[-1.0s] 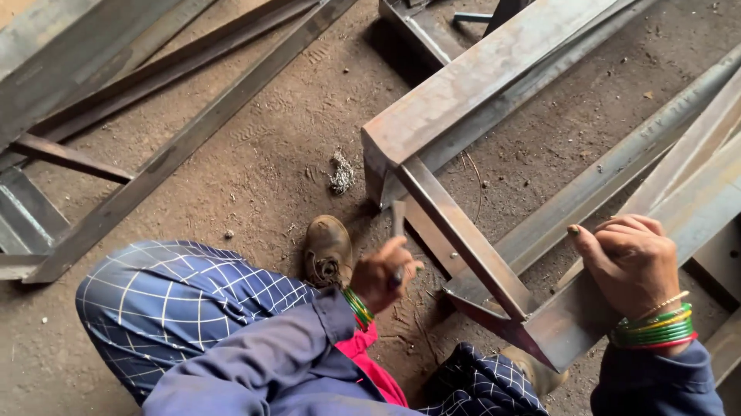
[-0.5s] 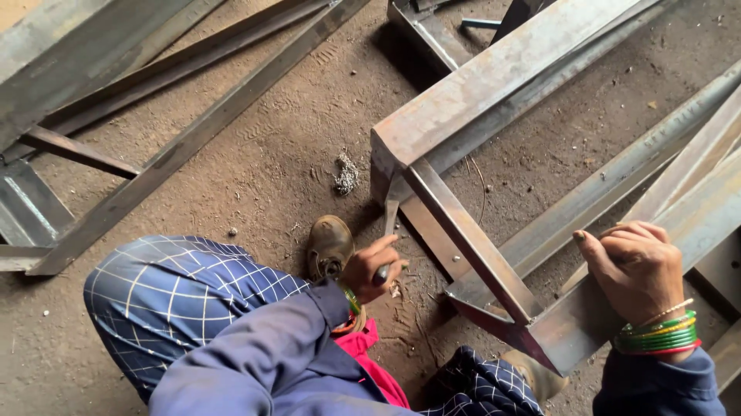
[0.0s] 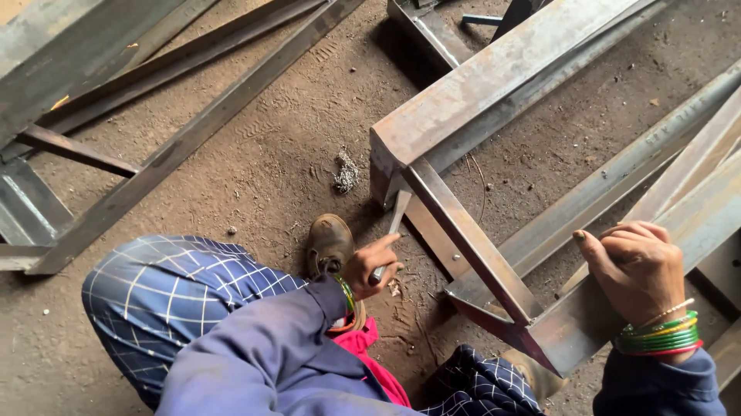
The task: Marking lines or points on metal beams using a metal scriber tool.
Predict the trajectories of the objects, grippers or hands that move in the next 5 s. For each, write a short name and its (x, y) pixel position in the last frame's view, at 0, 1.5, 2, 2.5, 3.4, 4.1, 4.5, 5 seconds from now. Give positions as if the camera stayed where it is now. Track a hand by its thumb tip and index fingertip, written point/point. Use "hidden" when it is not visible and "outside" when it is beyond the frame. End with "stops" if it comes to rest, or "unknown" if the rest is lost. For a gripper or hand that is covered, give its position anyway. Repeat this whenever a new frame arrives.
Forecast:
metal chisel-like scriber tool: (390, 236) (416, 221) (412, 264) (432, 253) (401, 219) (422, 248) (406, 242) (440, 228)
left hand: (399, 261)/(396, 262) (424, 246)/(430, 238) (436, 296)/(421, 293) (454, 276)/(447, 274) (421, 241)/(417, 237) (444, 270)/(450, 265) (439, 239)/(436, 238) (477, 235)/(471, 234)
right hand: (579, 237)/(597, 255) (574, 249)/(592, 269) (574, 246)/(592, 266) (579, 251)/(597, 271) (582, 255)/(598, 273) (586, 263)/(599, 278) (578, 269)/(594, 280) (572, 271)/(587, 282)

